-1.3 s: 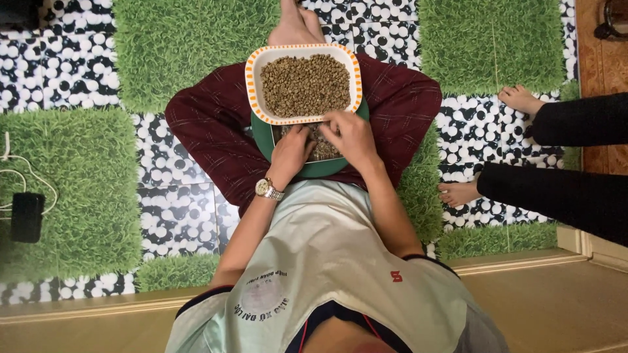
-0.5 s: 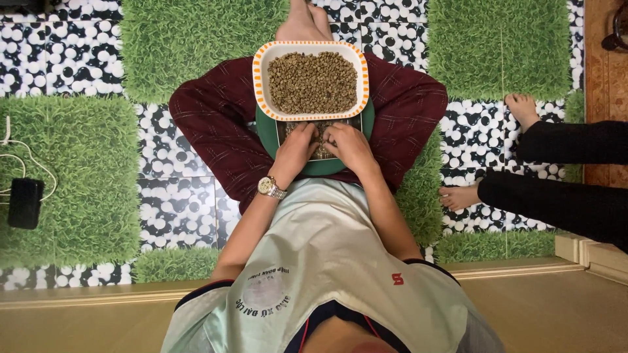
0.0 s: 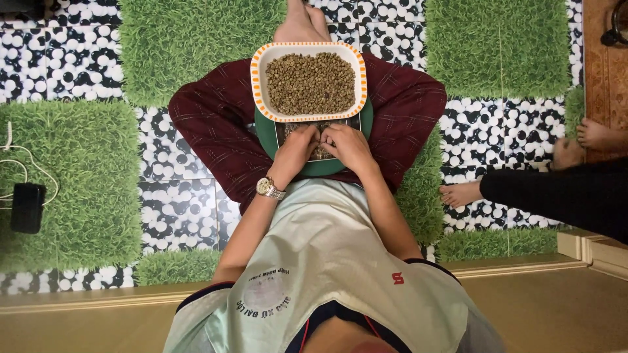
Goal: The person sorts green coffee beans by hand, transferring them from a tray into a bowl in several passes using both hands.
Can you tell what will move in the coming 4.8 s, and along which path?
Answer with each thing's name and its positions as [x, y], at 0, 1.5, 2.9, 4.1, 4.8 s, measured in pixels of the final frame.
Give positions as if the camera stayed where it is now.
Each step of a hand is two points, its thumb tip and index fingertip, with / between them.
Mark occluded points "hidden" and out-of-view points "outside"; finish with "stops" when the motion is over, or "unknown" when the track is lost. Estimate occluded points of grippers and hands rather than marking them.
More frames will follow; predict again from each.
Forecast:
left hand: [314, 145]/[316, 139] [307, 110]/[310, 103] [308, 145]/[309, 141] [315, 148]/[313, 142] [314, 144]/[315, 138]
right hand: [322, 142]/[328, 141] [330, 114]/[331, 116] [318, 148]/[318, 143] [318, 150]/[316, 148] [316, 149]/[314, 147]

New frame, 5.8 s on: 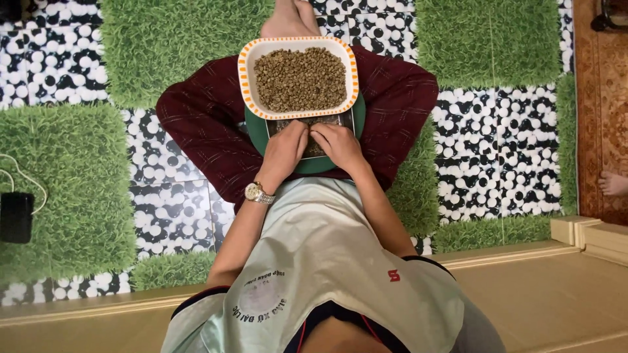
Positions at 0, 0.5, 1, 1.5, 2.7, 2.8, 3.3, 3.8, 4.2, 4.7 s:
pinch of green coffee beans: hidden hidden hidden hidden hidden hidden [309, 132] [312, 98] hidden hidden
left hand: [304, 128]/[305, 133] [301, 118]/[294, 116] [304, 140]/[293, 130] [303, 138]/[295, 132] [300, 137]/[302, 134] [300, 137]/[302, 134] [302, 136]/[304, 137] [294, 114]/[290, 111] [287, 142]/[294, 122] [296, 142]/[297, 137]
right hand: [315, 131]/[311, 131] [315, 123]/[316, 130] [315, 89]/[325, 106] [308, 129]/[316, 133] [312, 136]/[312, 136] [312, 137]/[312, 135] [315, 135]/[311, 133] [312, 105]/[304, 97] [308, 140]/[305, 119] [306, 139]/[306, 133]

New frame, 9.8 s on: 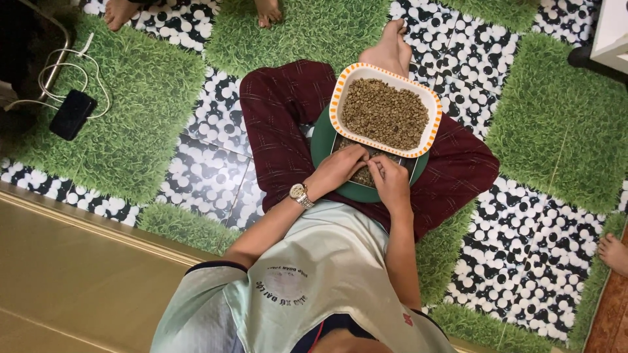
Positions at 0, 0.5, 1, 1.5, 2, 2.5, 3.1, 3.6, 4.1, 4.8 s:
pinch of green coffee beans: [367, 161] [400, 139] hidden hidden hidden hidden hidden hidden hidden hidden
left hand: [366, 164]/[361, 163] [369, 163]/[364, 163] [366, 165]/[362, 165] [370, 169]/[364, 165] [380, 138]/[377, 134] [355, 165]/[359, 156] [363, 163]/[364, 159] [366, 160]/[363, 160] [365, 163]/[364, 161] [364, 167]/[363, 163]
right hand: [372, 163]/[371, 166] [391, 141]/[396, 135] [368, 165]/[373, 166] [386, 153]/[387, 153] [373, 173]/[376, 167] [370, 171]/[374, 164] [371, 166]/[373, 163] [377, 164]/[375, 161] stops

